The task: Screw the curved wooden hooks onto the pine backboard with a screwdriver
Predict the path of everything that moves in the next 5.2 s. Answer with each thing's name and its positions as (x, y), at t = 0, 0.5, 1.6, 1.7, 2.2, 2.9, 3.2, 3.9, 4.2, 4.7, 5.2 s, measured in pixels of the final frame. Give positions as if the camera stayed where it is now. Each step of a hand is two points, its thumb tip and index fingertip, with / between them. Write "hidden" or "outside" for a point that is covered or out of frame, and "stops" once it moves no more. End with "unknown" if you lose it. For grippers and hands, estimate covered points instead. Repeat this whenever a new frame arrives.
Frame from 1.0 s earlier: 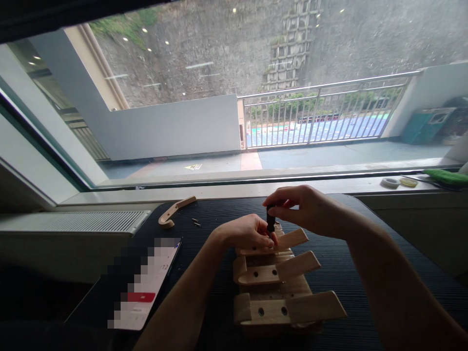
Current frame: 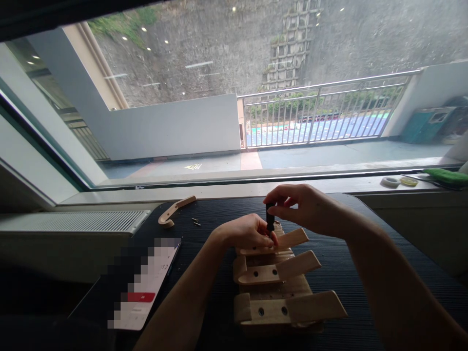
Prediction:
left hand: (272, 247)/(279, 247) (272, 247)/(279, 248) (275, 243)/(270, 241) (275, 242)/(269, 241) (275, 242)/(272, 242) stops
right hand: (270, 209)/(266, 207) (272, 211)/(264, 208) (270, 210)/(258, 207) (269, 212)/(256, 206) (271, 210)/(258, 205) (270, 211)/(258, 204) (273, 211)/(259, 203) (276, 210)/(262, 208) stops

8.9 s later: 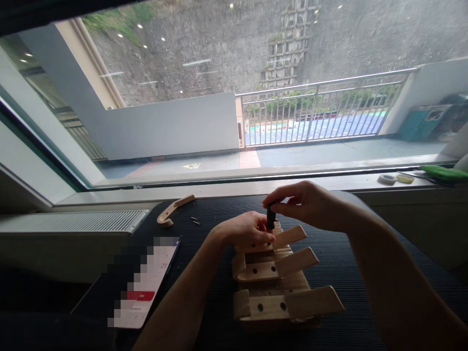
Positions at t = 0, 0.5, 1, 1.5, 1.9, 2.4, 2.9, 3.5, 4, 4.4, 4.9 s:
left hand: (275, 242)/(273, 242) (276, 243)/(275, 242) (276, 243)/(276, 241) (275, 242)/(275, 241) (275, 242)/(275, 242) (274, 244)/(274, 242) (273, 242)/(274, 243) (273, 242)/(275, 241) (272, 242)/(274, 243) (265, 243)/(267, 245) (267, 245)/(265, 249)
right hand: (272, 207)/(263, 206) (271, 208)/(266, 204) (276, 209)/(265, 204) (274, 208)/(264, 199) (273, 207)/(267, 204) (276, 210)/(263, 203) (274, 209)/(266, 207) (276, 209)/(263, 204) (272, 211)/(265, 205) (281, 214)/(276, 221) (273, 216)/(274, 222)

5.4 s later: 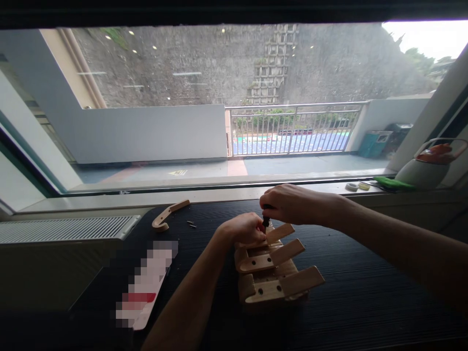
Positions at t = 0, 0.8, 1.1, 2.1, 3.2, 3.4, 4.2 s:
left hand: (266, 240)/(262, 242) (266, 241)/(264, 243) (267, 238)/(265, 240) (262, 236)/(261, 236) stops

